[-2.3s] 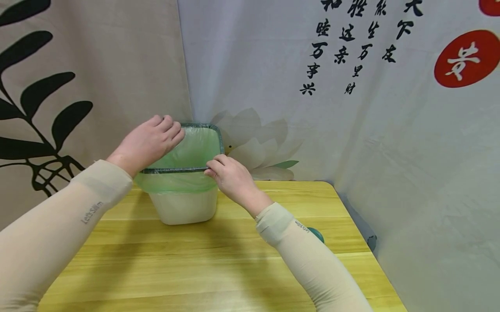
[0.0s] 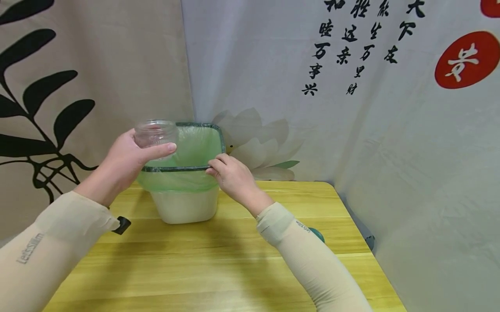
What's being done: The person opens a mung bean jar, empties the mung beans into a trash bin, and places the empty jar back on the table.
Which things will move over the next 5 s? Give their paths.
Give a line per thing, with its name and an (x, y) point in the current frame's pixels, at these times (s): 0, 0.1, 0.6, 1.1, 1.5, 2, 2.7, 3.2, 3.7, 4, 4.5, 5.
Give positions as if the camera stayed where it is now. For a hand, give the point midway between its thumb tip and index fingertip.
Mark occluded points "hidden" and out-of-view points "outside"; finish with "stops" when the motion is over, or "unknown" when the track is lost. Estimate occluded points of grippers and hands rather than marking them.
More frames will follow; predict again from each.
small clear jar: (156, 138) (153, 141) (152, 164) (152, 182) (152, 189) (157, 199) (159, 207) (164, 214) (165, 223) (170, 230) (181, 241) (191, 249)
left hand: (163, 138) (162, 140) (160, 165) (161, 182) (162, 189) (165, 198) (167, 205) (172, 211) (174, 220) (178, 228) (188, 240) (198, 249)
right hand: (203, 169) (203, 169) (203, 168) (202, 164) (212, 165) (222, 181) (232, 196) (243, 205) (248, 214) (250, 220) (257, 230) (261, 236)

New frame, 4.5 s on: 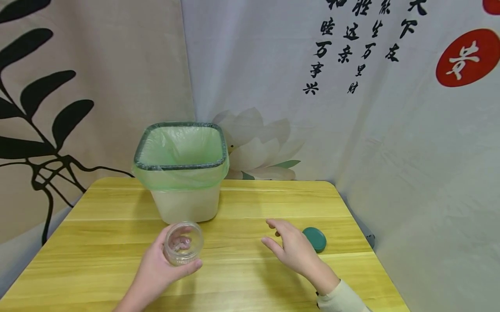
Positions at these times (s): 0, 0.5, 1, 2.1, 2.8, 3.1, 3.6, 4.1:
small clear jar: (184, 243) (194, 251) (199, 255) (202, 259) (206, 259) (211, 257) (219, 253) (226, 249)
left hand: (190, 242) (200, 250) (205, 255) (207, 259) (209, 258) (214, 256) (223, 253) (228, 249)
right hand: (260, 230) (263, 236) (267, 240) (277, 242) (280, 244) stops

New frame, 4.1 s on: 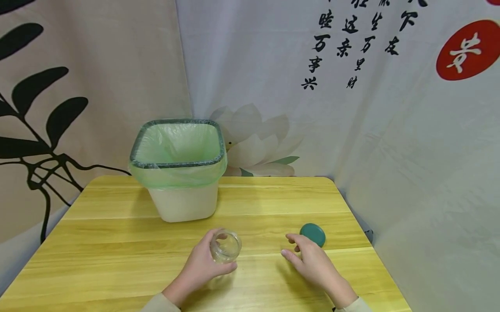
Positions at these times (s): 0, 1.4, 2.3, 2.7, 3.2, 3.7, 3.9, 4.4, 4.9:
small clear jar: (225, 246) (240, 237) (247, 231) (247, 230) (250, 226) (253, 225) stops
left hand: (227, 246) (239, 237) (245, 232) (245, 231) (248, 227) (251, 226) (252, 226) stops

